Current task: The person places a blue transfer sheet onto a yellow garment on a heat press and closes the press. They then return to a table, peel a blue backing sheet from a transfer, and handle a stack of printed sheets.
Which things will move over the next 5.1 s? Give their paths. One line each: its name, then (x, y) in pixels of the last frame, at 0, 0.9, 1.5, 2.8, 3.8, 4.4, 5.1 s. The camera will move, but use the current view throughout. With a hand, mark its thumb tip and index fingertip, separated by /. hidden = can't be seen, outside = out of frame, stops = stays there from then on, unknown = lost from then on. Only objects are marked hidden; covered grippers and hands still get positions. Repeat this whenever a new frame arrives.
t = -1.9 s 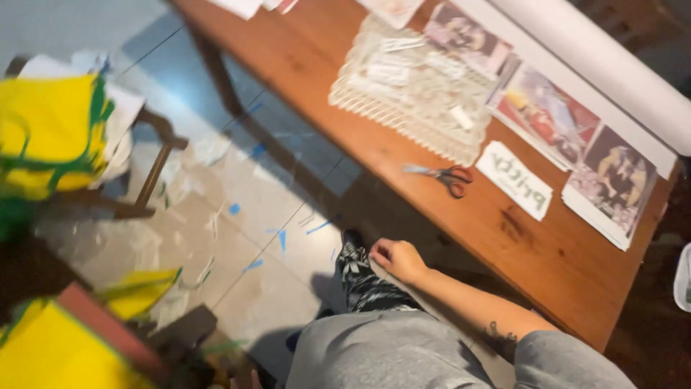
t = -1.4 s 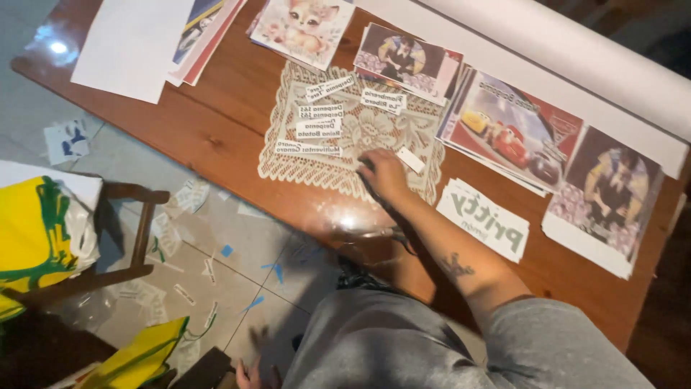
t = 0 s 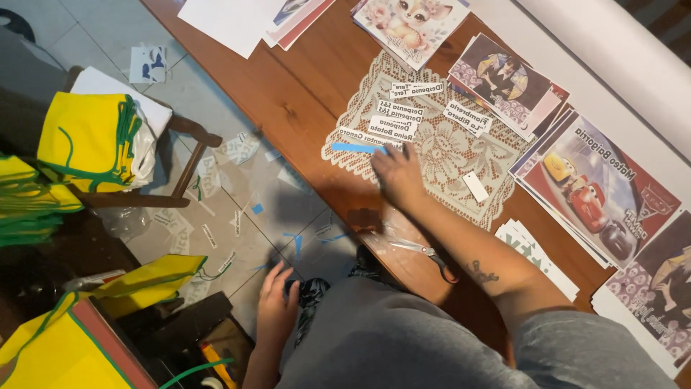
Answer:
narrow blue-backed transfer strip: (355, 148) (325, 181) (277, 289) outside (44, 388) (40, 387) outside
left hand: (296, 282)/(293, 271) (295, 279)/(291, 269) (246, 275)/(264, 274) outside outside (65, 387)/(49, 385) (70, 384)/(50, 384)
right hand: (391, 169)/(370, 164) (322, 201)/(323, 195) (280, 297)/(283, 291) outside (70, 370)/(85, 364) (69, 371)/(75, 359) (71, 378)/(50, 379)

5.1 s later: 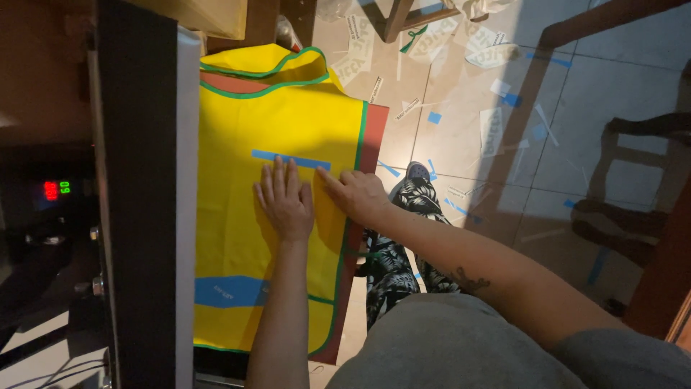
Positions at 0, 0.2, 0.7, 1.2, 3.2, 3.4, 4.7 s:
black heat press lid with handle: (137, 205) (137, 205) (137, 205) (137, 205) (224, 243) (238, 256) (263, 222)
left hand: (306, 179)/(293, 161) (308, 180)/(293, 160) (309, 180)/(292, 159) (306, 182)/(285, 161) outside outside (345, 301)/(345, 295)
right hand: (330, 186)/(317, 168) (329, 185)/(317, 167) (329, 185)/(317, 166) (332, 184)/(317, 167) outside outside (347, 314)/(344, 306)

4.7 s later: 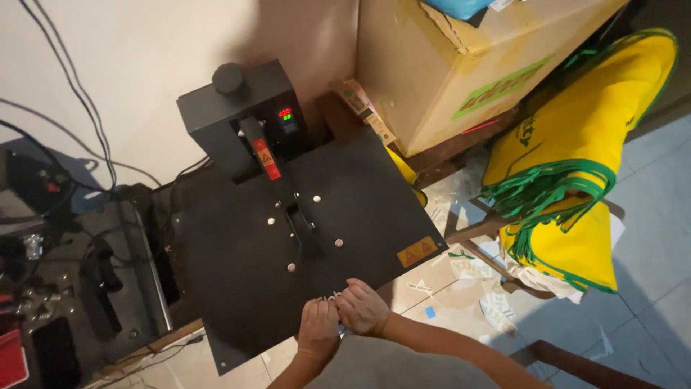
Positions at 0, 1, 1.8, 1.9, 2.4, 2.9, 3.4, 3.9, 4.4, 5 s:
black heat press lid with handle: (304, 232) (322, 231) hidden hidden hidden hidden hidden hidden hidden hidden
left hand: (334, 307)/(335, 304) (325, 318)/(330, 304) unknown
right hand: (335, 309)/(334, 305) (395, 373)/(393, 372) outside outside outside outside outside outside outside outside

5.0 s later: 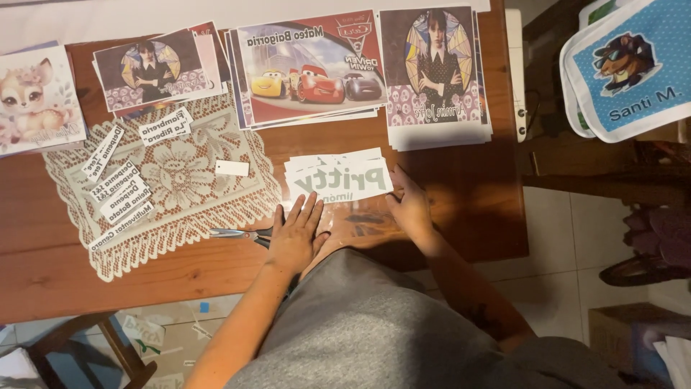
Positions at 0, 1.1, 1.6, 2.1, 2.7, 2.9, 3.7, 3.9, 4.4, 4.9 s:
Pritty logo transfer with blue back: (340, 180) (258, 232) (240, 254) (254, 269) (244, 260) (244, 262) (247, 266) stops
left hand: (330, 236)/(322, 203) (233, 218)/(239, 222) (204, 264)/(219, 256) (230, 286)/(223, 257) (214, 275)/(211, 242) (222, 278)/(204, 241) (225, 276)/(219, 247) (220, 279)/(215, 250) (219, 282)/(212, 253) (214, 272)/(212, 261)
right hand: (386, 196)/(396, 166) (299, 252)/(296, 233) (247, 255)/(264, 245) (250, 257)/(263, 251) (248, 244)/(269, 242) (243, 245)/(259, 240) (245, 240)/(266, 228) (239, 243)/(266, 210) (236, 242)/(266, 210) (233, 254)/(255, 212)

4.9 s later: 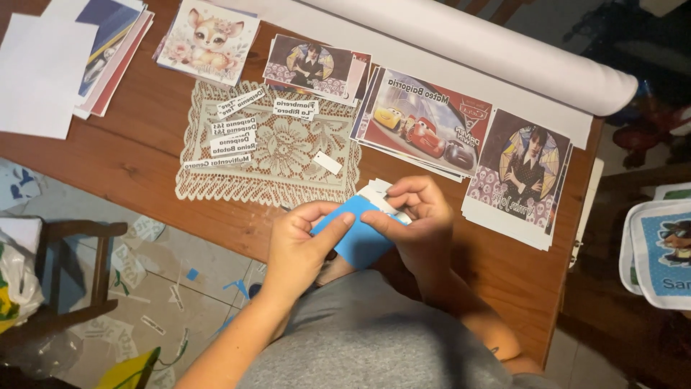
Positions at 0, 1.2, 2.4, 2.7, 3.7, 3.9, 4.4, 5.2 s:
Pritty logo transfer with blue back: (357, 231) (338, 214) (332, 197) (322, 193) (315, 198) (314, 196) (208, 164) (278, 226)
red-handled scissors: (340, 245) (340, 245) (340, 245) (340, 245) (340, 245) (340, 245) (340, 245) (323, 225)
left hand: (350, 218)/(351, 209) (314, 204)/(320, 207) (296, 209)/(293, 175) (342, 231)/(313, 253) (308, 215)/(312, 218) (307, 214)/(312, 217) (212, 183)/(205, 184) (279, 245)/(280, 231)
right hand: (365, 214)/(395, 192) (382, 189)/(369, 209) (383, 205)/(390, 213) (377, 189)/(381, 200) (376, 189)/(398, 160) (376, 187)/(395, 159) (365, 208)/(374, 190) (337, 255)/(333, 240)

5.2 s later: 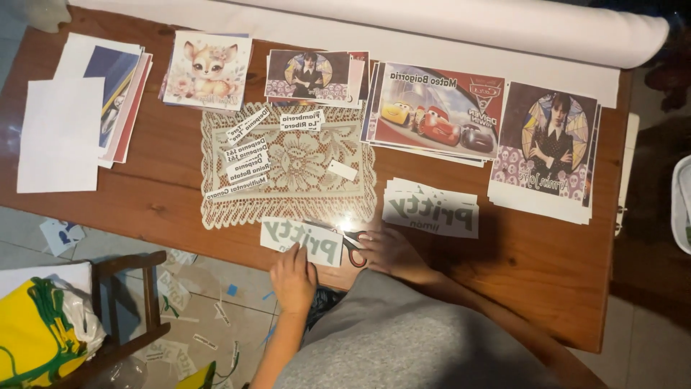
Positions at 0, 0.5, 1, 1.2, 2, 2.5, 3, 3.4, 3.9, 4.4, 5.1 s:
red-handled scissors: (345, 238) (352, 221) stops
blank white paper sheet: (60, 135) (60, 135) (60, 135) (60, 135) (60, 135) (53, 129) (44, 127) (49, 126) (43, 90) (42, 88) (48, 89)
left hand: (306, 262)/(304, 248) (320, 266)/(313, 246) (312, 271)/(301, 250) (291, 268)/(280, 250) (108, 204)/(73, 188) (84, 174)/(57, 148) (67, 164)/(47, 140) (53, 166)/(45, 140) (37, 124)/(50, 110) (47, 113)/(61, 98) (58, 120)/(72, 114)
right hand: (364, 264)/(358, 249) (367, 264)/(367, 245) (381, 263)/(375, 243) (385, 263)/(379, 250) (208, 284)/(206, 278) (181, 237)/(183, 233) (81, 187)/(87, 182) (73, 170)/(99, 172) (56, 132)/(68, 136) (94, 138)/(101, 132) (90, 139)/(95, 137)

